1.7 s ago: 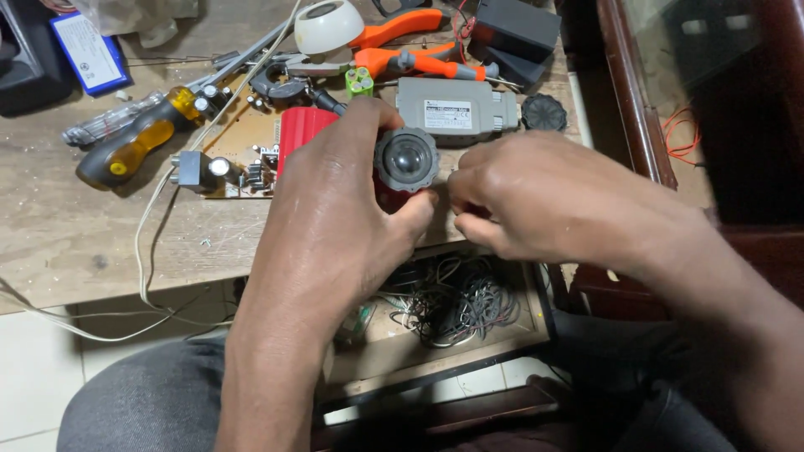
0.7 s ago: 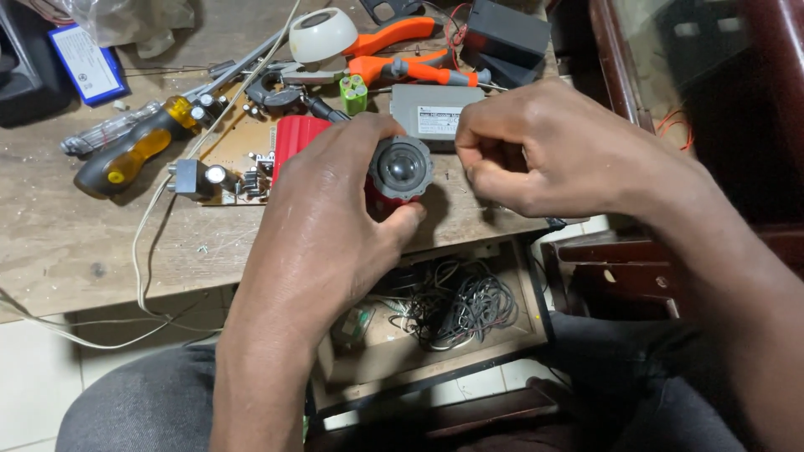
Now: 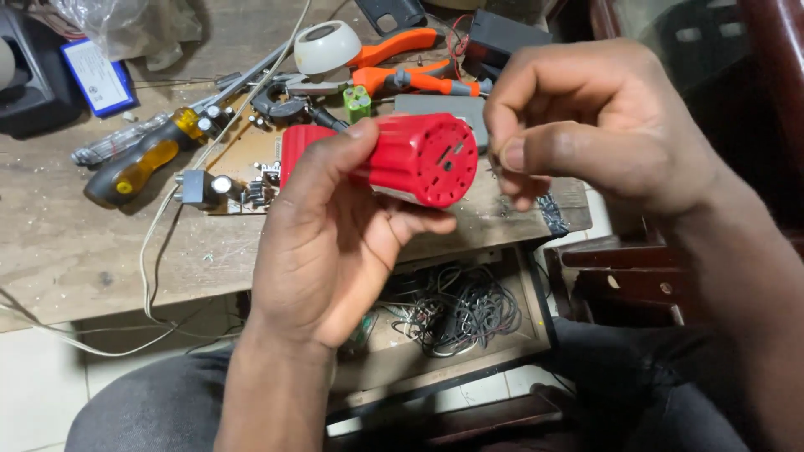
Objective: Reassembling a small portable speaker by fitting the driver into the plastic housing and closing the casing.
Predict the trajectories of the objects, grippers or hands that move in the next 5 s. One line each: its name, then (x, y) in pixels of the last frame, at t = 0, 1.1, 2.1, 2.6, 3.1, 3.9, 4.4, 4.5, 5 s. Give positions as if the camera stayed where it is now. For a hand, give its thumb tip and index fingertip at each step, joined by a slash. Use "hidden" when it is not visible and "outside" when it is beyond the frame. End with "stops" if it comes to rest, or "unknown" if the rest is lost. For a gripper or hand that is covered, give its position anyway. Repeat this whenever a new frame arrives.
red cylindrical speaker body with driver: (412, 158) (399, 169) (381, 171) (388, 179) (399, 165) (421, 181) stops
round black speaker grille cap: (533, 123) (533, 123) (533, 123) (533, 123) (535, 124) (546, 131) (564, 100) (563, 100) (524, 119)
left hand: (362, 131)/(403, 136) (350, 133)/(401, 125) (343, 108)/(392, 112) (390, 145)/(400, 142) (458, 193)/(383, 108) (436, 213)/(431, 129) (442, 223)/(431, 117) (442, 220)/(430, 118) (449, 211)/(430, 115)
right hand: (500, 154)/(512, 157) (470, 149)/(479, 153) (446, 184)/(475, 191) (562, 22)/(545, 17) (540, 125)/(560, 104) (544, 126)/(556, 117) (578, 98)/(573, 114) (574, 94)/(569, 106) (535, 108)/(501, 106)

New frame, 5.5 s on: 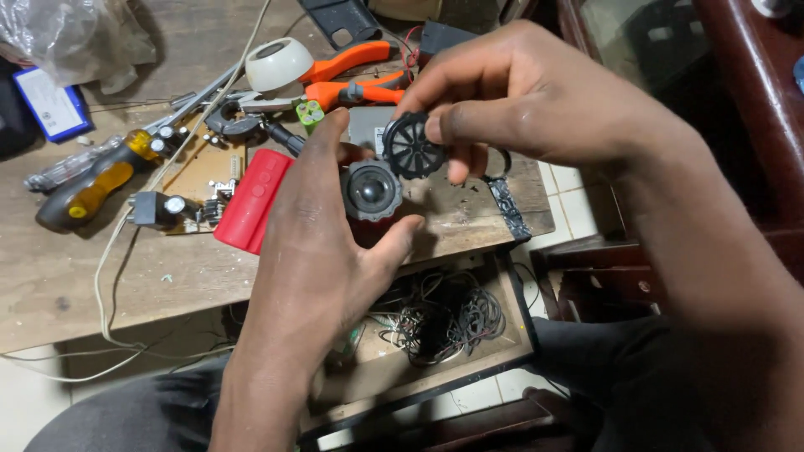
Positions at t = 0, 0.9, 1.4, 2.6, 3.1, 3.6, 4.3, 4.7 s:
round black speaker grille cap: (415, 144) (369, 183) (367, 185) (373, 187) stops
left hand: (418, 220)/(342, 110) (404, 224)/(329, 108) (405, 225)/(334, 111) (407, 225)/(336, 116) (410, 225)/(334, 112) (405, 232)/(334, 115) (398, 236)/(334, 114) (391, 236)/(337, 113)
right hand: (431, 128)/(401, 122) (376, 169)/(350, 157) (377, 180)/(341, 158) (394, 227)/(365, 167) (389, 232)/(380, 164) (384, 237)/(381, 162) (393, 234)/(384, 163) (393, 234)/(399, 159)

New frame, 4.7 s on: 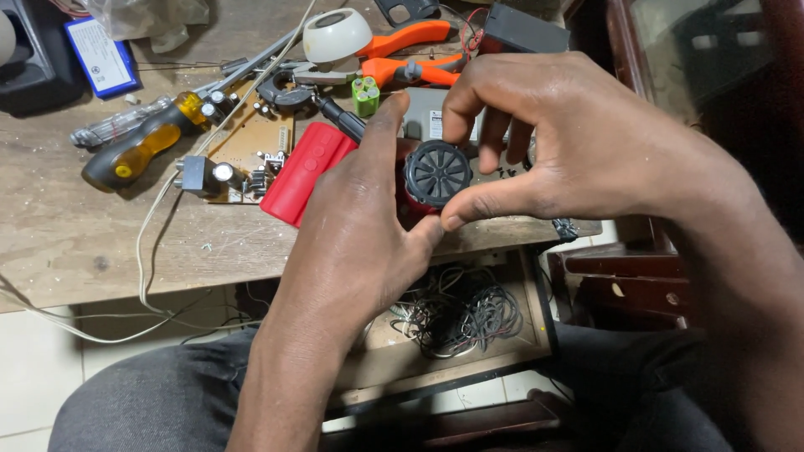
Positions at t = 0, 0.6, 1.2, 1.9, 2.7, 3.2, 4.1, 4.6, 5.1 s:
red cylindrical speaker body with driver: (430, 192) (431, 192) (432, 192) (429, 184) (425, 185) (386, 137) (430, 177) stops
round black speaker grille cap: (438, 172) (439, 171) (439, 172) (541, 65) (553, 117) hidden hidden hidden hidden
thin black plastic ring: hidden hidden hidden (547, 156) (547, 156) (553, 154) (485, 158) (445, 174) (440, 175)
left hand: (442, 225)/(400, 93) (447, 226)/(395, 95) (451, 224)/(397, 95) (455, 231)/(417, 116) (452, 225)/(421, 128) (397, 141)/(376, 74) (446, 216)/(421, 112) (454, 220)/(419, 110) (455, 223)/(410, 108)
right hand: (448, 223)/(465, 146) (452, 223)/(417, 135) (445, 227)/(443, 148) (537, 114)/(550, 48) (564, 150)/(586, 129) (546, 180)/(569, 149) (477, 187)/(485, 136) (447, 198)/(451, 151) (453, 203)/(445, 151)

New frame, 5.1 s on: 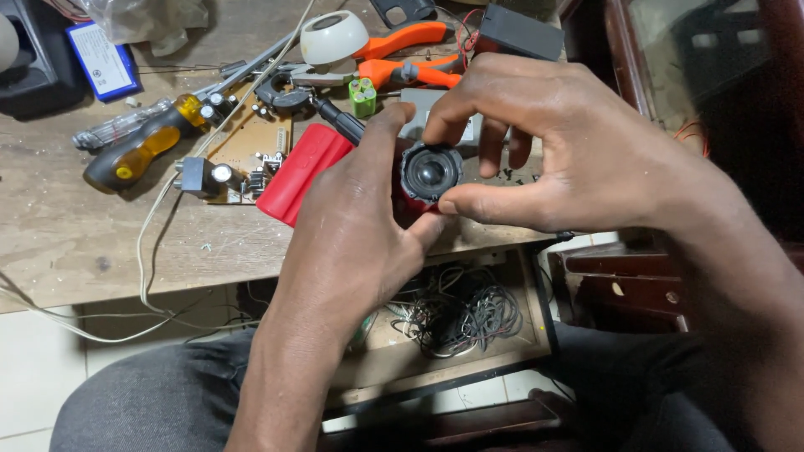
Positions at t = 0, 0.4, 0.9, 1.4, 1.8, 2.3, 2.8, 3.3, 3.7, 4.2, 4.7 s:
right hand: (447, 200)/(437, 149) (443, 192)/(424, 146) (438, 194)/(413, 137) (467, 174)/(402, 140) (443, 201)/(424, 141) (447, 189)/(413, 137) (445, 198)/(418, 146) (480, 164)/(424, 140) (488, 178)/(428, 147) (458, 171)/(434, 139) (459, 164)/(427, 139)

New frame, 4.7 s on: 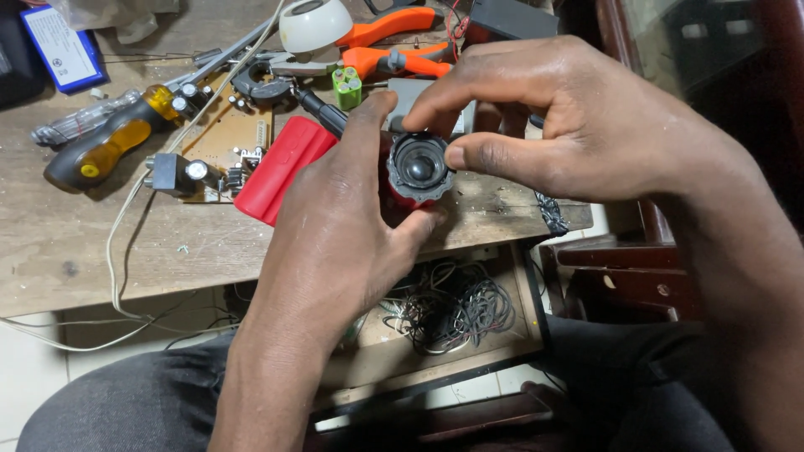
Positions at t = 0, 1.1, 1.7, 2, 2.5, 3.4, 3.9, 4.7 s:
red cylindrical speaker body with driver: (418, 173) (419, 175) (419, 175) (419, 174) (420, 174) (356, 117) (343, 110) (358, 111)
thin black plastic ring: (420, 159) (428, 110) (427, 179) (421, 167) (424, 166) (471, 68) (392, 109) (384, 109)
left hand: (436, 214)/(389, 100) (430, 219)/(399, 93) (428, 223)/(396, 102) (439, 220)/(387, 100) (437, 218)/(391, 98) (347, 106)/(350, 66) (282, 71)/(356, 62) (292, 79)/(385, 73)
right hand: (448, 156)/(414, 130) (432, 135)/(453, 124) (444, 228)/(416, 144) (431, 205)/(415, 142) (434, 208)/(415, 141) (475, 39)/(429, 42) (385, 82)/(412, 55) (387, 62)/(412, 76)

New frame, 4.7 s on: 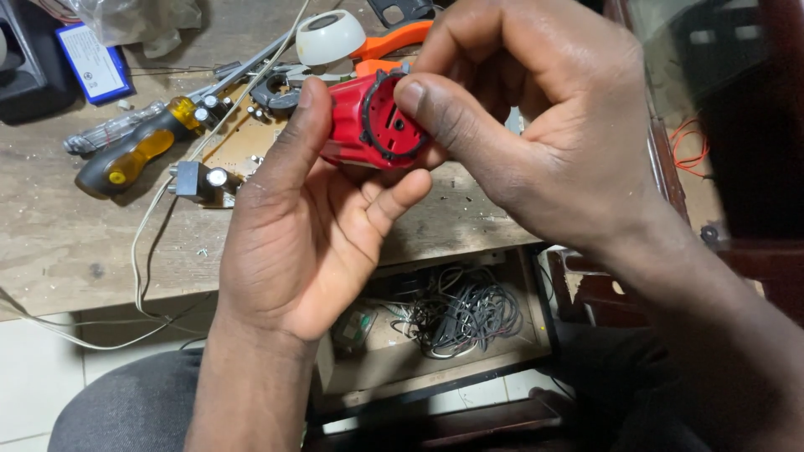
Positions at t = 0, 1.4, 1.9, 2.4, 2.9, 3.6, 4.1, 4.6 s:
red cylindrical speaker body with driver: (371, 121) (420, 180) (410, 178) stops
round black speaker grille cap: (553, 118) (553, 118) (553, 118) (558, 114) (551, 126) (545, 215) (540, 214) (537, 207)
thin black plastic ring: (394, 118) hidden (584, 100) (618, 67) (599, 75) (562, 179) (537, 209) (532, 204)
left hand: (310, 91)/(395, 85) (456, 218)/(419, 124) (549, 244)/(534, 214) (551, 258)/(555, 247) (542, 243)/(525, 220) (566, 260)/(522, 122) (558, 255)/(498, 115) (556, 250)/(500, 117)

